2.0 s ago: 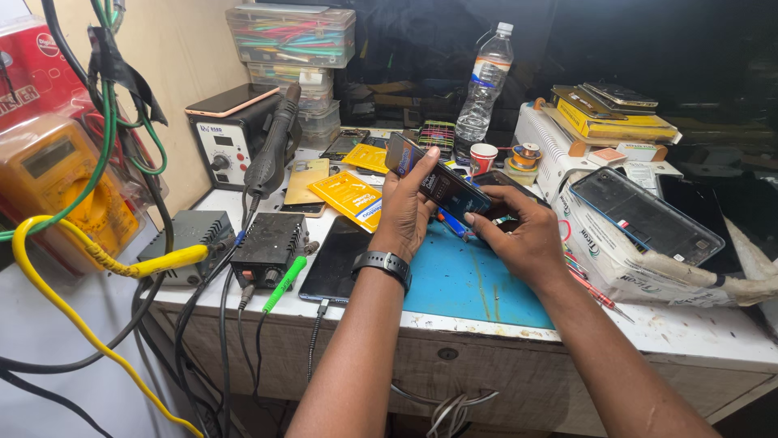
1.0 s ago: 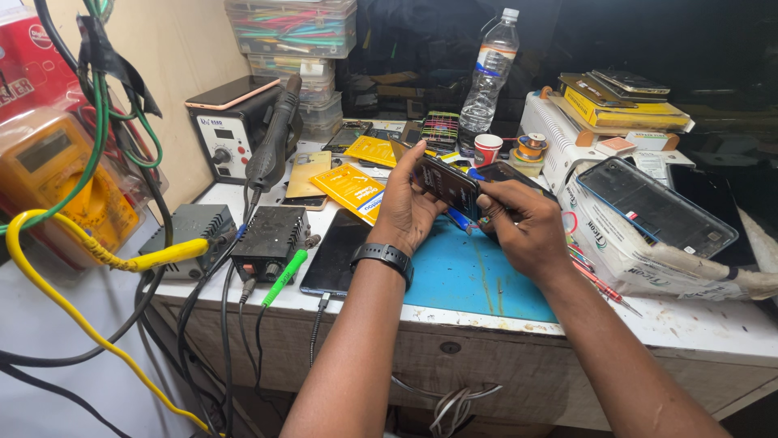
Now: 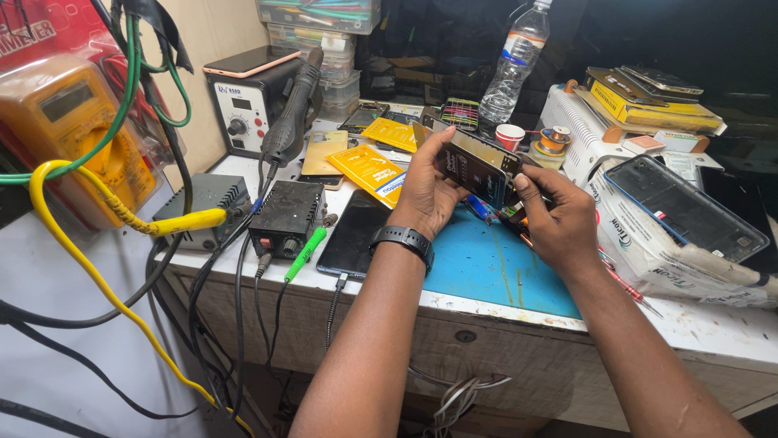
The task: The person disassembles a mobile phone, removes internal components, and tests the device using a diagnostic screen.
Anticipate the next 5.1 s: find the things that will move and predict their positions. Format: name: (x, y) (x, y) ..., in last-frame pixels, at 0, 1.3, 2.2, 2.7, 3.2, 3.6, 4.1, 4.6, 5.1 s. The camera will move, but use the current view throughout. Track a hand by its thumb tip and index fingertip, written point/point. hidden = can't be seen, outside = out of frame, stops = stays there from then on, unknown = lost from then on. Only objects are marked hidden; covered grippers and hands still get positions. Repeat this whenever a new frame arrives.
opened smartphone with replacement screen: (473, 168) (478, 166) (478, 167) (479, 163) (485, 153) (483, 151) (469, 156) (453, 173) (470, 175)
left hand: (447, 130)/(464, 136) (451, 132)/(467, 135) (446, 124)/(460, 137) (448, 124)/(467, 135) (445, 148)/(455, 144) (446, 140)/(452, 138) (435, 136)/(448, 140) (434, 135)/(460, 133) (461, 133)/(487, 127)
right hand: (518, 182)/(514, 170) (526, 183)/(527, 169) (524, 186)/(520, 175) (512, 192)/(521, 173) (529, 176)/(523, 167) (526, 177)/(521, 170) (511, 201)/(506, 173) (516, 189)/(532, 150) (521, 170)/(493, 175)

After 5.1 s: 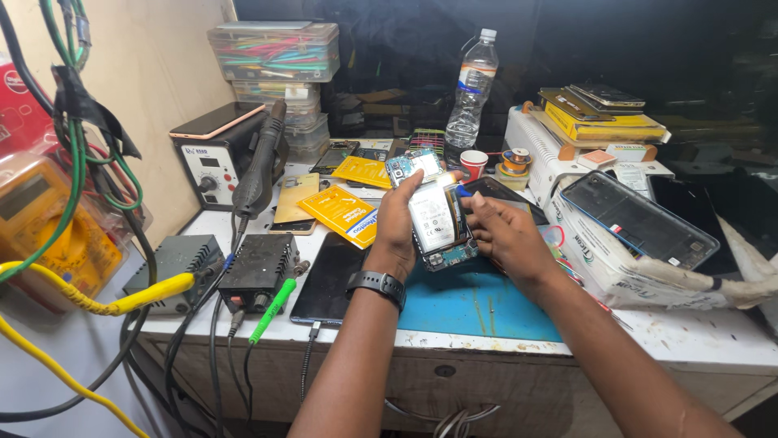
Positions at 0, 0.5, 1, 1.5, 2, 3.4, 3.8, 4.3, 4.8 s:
left hand: (418, 173)/(443, 164) (405, 161)/(442, 162) (410, 165)/(446, 166) (439, 179)/(439, 170) (436, 181)/(435, 173) (434, 183)/(435, 175) (429, 177)/(438, 174) (422, 175)/(438, 172) (436, 182)/(436, 175)
right hand: (477, 202)/(455, 207) (450, 200)/(443, 202) (456, 201)/(447, 200) (454, 201)/(447, 200) (453, 203)/(447, 201) (450, 207)/(443, 203) stops

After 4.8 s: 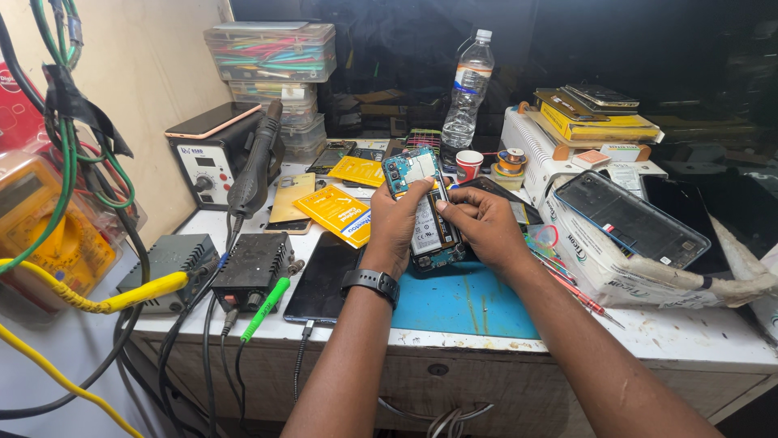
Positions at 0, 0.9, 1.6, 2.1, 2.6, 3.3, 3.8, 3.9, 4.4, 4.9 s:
opened smartphone with replacement screen: (423, 209) (425, 209) (438, 200) (439, 198) (439, 202) (439, 203) stops
left hand: (428, 181)/(428, 174) (431, 180)/(432, 176) (450, 186)/(445, 170) (446, 185)/(440, 166) (448, 185)/(441, 165) (450, 185)/(445, 170) stops
right hand: (440, 206)/(438, 202) (443, 203)/(439, 203) (460, 187)/(460, 175) (461, 189)/(462, 175) (461, 189)/(458, 179) (461, 189)/(461, 182) (465, 186)/(460, 180) (465, 187)/(460, 180) (462, 185)/(462, 183) (464, 186)/(466, 189)

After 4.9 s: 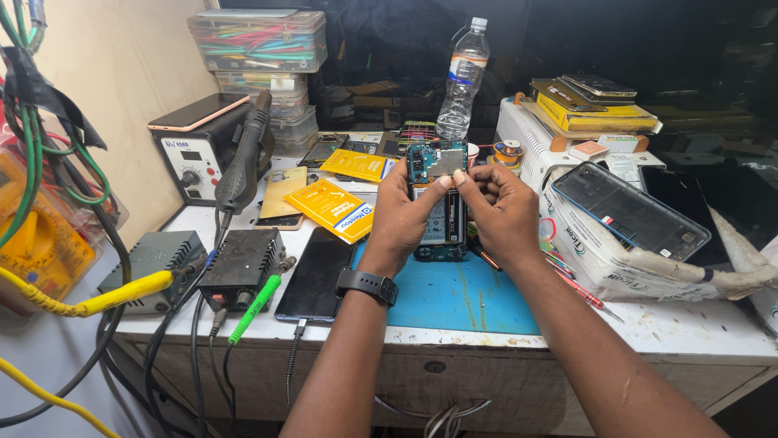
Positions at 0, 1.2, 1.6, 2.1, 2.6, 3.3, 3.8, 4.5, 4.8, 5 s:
opened smartphone with replacement screen: (439, 201) (435, 212) (435, 213) (434, 211) (433, 211) (431, 211) (431, 212) (466, 173) (452, 167) (444, 162)
left hand: (449, 178)/(445, 162) (443, 184)/(441, 172) (444, 183)/(439, 169) (441, 182)/(439, 168) (440, 182)/(439, 167) (441, 179)/(437, 169) (423, 163)/(434, 167) (468, 187)/(467, 168) (452, 179)/(453, 167) (441, 174)/(444, 163)
right hand: (460, 179)/(462, 182) (455, 184)/(455, 191) (455, 184)/(455, 191) (455, 187)/(453, 187) (453, 187)/(454, 187) (448, 190)/(453, 186) (454, 184)/(449, 185) (498, 160)/(496, 154) (468, 175)/(479, 147) (447, 199)/(455, 174)

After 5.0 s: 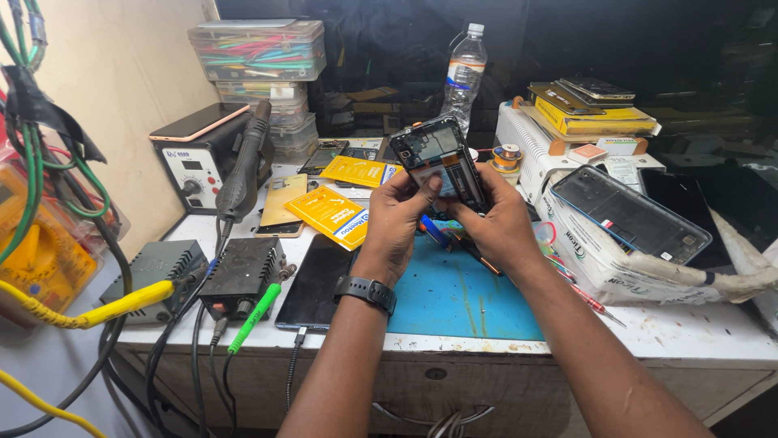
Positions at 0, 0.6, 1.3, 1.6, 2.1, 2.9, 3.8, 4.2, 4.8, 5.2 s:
opened smartphone with replacement screen: (441, 168) (427, 185) (418, 190) (417, 190) (416, 192) (430, 205) (433, 207) stops
left hand: (438, 180)/(441, 169) (425, 175)/(417, 157) (420, 173)/(408, 159) (420, 173)/(410, 159) (418, 172)/(410, 158) (439, 181)/(434, 167) (447, 186)/(440, 170) (443, 183)/(443, 174) (444, 187)/(447, 175) (448, 188)/(446, 176)
right hand: (445, 204)/(452, 179) (431, 213)/(447, 184) (419, 228)/(438, 188) (419, 228)/(433, 191) (419, 229)/(429, 188) (454, 190)/(456, 168) (454, 191)/(455, 175) stops

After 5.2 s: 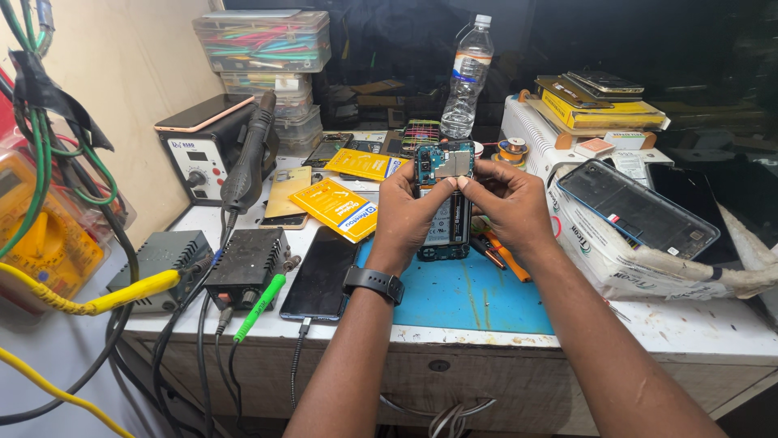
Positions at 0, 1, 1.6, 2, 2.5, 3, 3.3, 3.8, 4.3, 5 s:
opened smartphone with replacement screen: (444, 200) (445, 200) (445, 199) (402, 187) (440, 170) (457, 226) stops
left hand: (455, 179)/(452, 167) (432, 175)/(440, 163) (439, 176)/(439, 164) (374, 171)/(373, 166) (382, 158)/(402, 160) (449, 179)/(444, 179) (445, 177)/(442, 178) (443, 176)/(441, 177) stops
right hand: (462, 184)/(462, 167) (468, 181)/(466, 167) (469, 179)/(466, 166) (437, 225)/(442, 195) (481, 177)/(492, 158) (469, 185)/(467, 167) (464, 185)/(463, 170) stops

